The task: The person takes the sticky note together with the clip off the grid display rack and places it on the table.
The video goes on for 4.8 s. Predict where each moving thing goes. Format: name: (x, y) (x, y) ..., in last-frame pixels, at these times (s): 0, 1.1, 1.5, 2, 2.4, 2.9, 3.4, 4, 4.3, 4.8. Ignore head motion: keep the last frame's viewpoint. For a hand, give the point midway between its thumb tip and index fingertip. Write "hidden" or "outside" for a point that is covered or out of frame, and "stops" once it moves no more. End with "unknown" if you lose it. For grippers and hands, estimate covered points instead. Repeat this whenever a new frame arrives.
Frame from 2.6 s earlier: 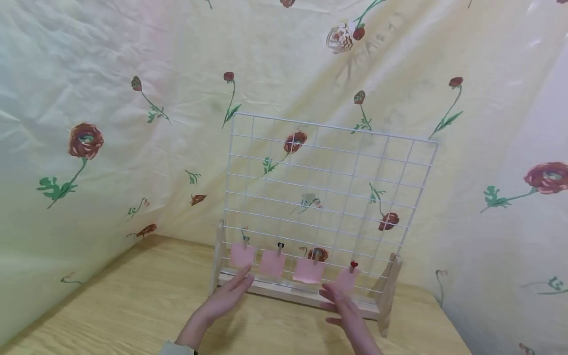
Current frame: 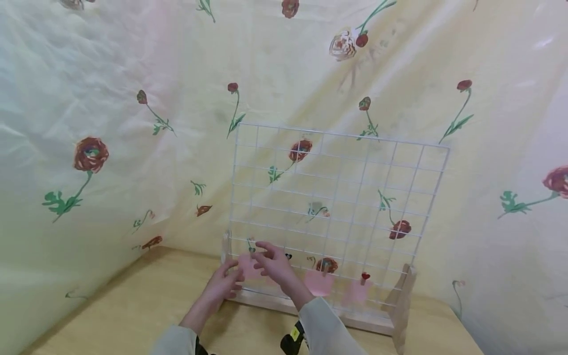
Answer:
pink sticky note: (249, 266) (249, 266) (244, 266) (244, 265) (244, 266) (244, 267) (244, 270) (249, 272) (251, 276) (254, 286)
wooden clip with teal heart: (252, 251) (252, 251) (252, 251) (251, 252) (251, 252) (253, 250) (254, 250) (264, 248) (271, 249) (288, 264)
left hand: (248, 265) (251, 267) (251, 269) (250, 271) (249, 273) (248, 273) (247, 274) (251, 277) (253, 280) (256, 288)
right hand: (263, 248) (258, 250) (259, 249) (259, 251) (259, 252) (261, 249) (260, 249) (270, 248) (279, 249) (294, 264)

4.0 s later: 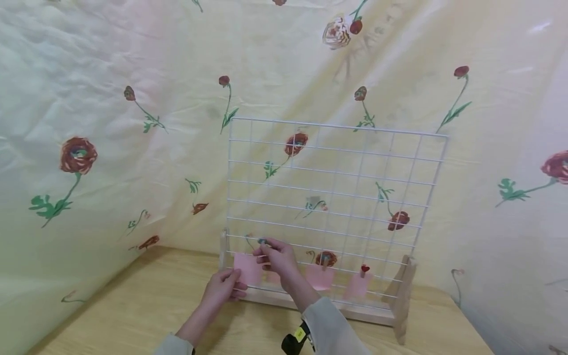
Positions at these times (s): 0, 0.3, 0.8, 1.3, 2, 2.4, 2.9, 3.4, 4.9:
pink sticky note: (248, 269) (250, 273) (253, 283) (258, 302) (254, 334) (256, 341) (257, 344) (262, 338) (262, 346)
wooden clip with teal heart: (262, 245) (269, 245) (286, 260) (305, 279) (315, 313) (318, 328) (322, 335) (322, 338) (321, 340)
left hand: (250, 273) (252, 276) (256, 284) (260, 300) (257, 326) (262, 329) (264, 331) (264, 335) (262, 312)
right hand: (268, 244) (277, 244) (292, 260) (310, 280) (321, 313) (323, 331) (327, 339) stops

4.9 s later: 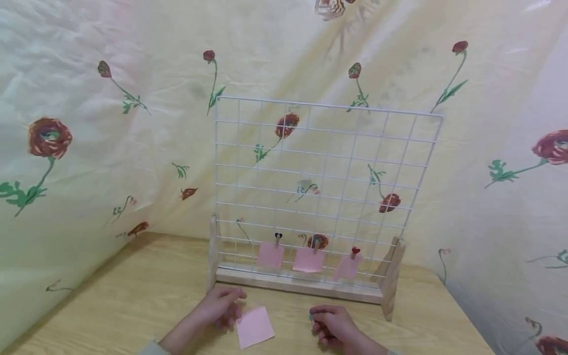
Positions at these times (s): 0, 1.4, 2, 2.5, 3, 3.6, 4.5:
pink sticky note: (271, 255) (271, 255) (271, 255) (268, 255) (268, 256) (269, 258) (262, 262)
left hand: (254, 294) (264, 263) (267, 262) (270, 262) (270, 262) (269, 266) (260, 271)
right hand: (321, 316) (295, 255) (290, 238) (287, 236) (287, 236) (286, 235) (289, 244)

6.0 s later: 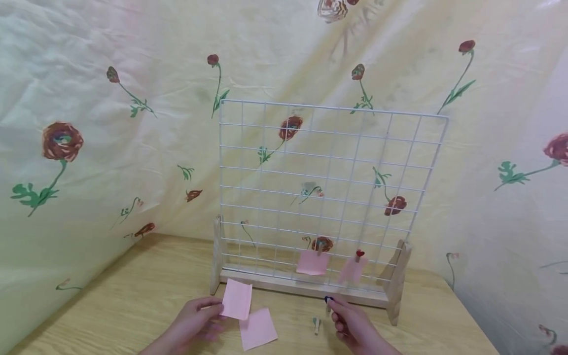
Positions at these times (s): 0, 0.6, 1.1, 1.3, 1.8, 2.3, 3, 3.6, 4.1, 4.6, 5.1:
pink sticky note: (236, 300) (227, 307) (224, 311) (225, 314) (227, 316) (221, 316) stops
wooden clip with black heart: (328, 303) (336, 314) (339, 322) stops
left hand: (233, 306) (223, 314) (219, 319) (220, 320) (219, 325) (219, 318) (250, 306) (284, 281) (305, 267) (311, 265) (313, 266)
right hand: (335, 301) (342, 315) (345, 323) (345, 322) (346, 321) (348, 320) (349, 305) (342, 271) (335, 249) (330, 243) (329, 244)

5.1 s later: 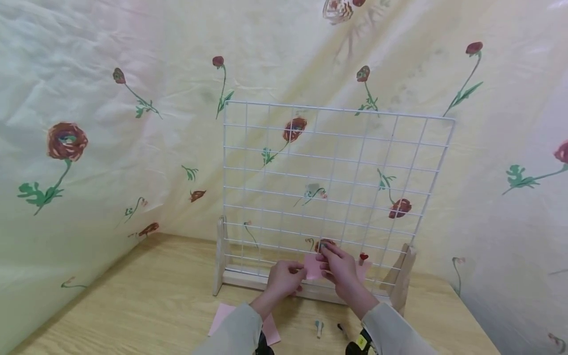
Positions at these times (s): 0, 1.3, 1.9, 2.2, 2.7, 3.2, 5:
pink sticky note: (313, 266) (310, 269) (297, 277) (286, 285) (268, 297) (245, 321) outside
wooden clip with teal heart: (323, 247) (324, 245) (329, 253) (330, 264) (337, 281) (345, 300) (363, 324)
left hand: (316, 268) (308, 273) (293, 281) (282, 290) (264, 304) (240, 327) outside
right hand: (332, 246) (333, 243) (337, 250) (338, 261) (346, 281) (354, 297) (372, 325)

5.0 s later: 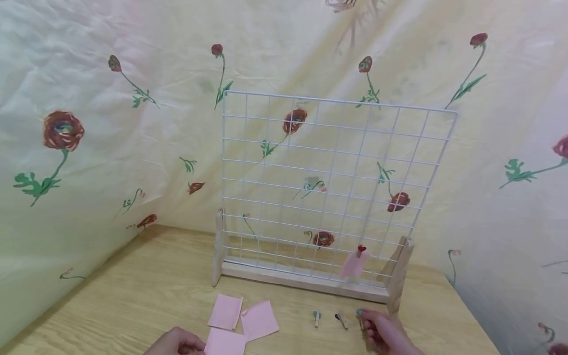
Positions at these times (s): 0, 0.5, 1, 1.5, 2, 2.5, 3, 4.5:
left hand: outside outside (214, 350) (214, 348) (226, 339) (262, 310) (304, 287) (361, 262)
right hand: (369, 315) (364, 315) (364, 315) (365, 314) (367, 311) (371, 281) (379, 259) (371, 244)

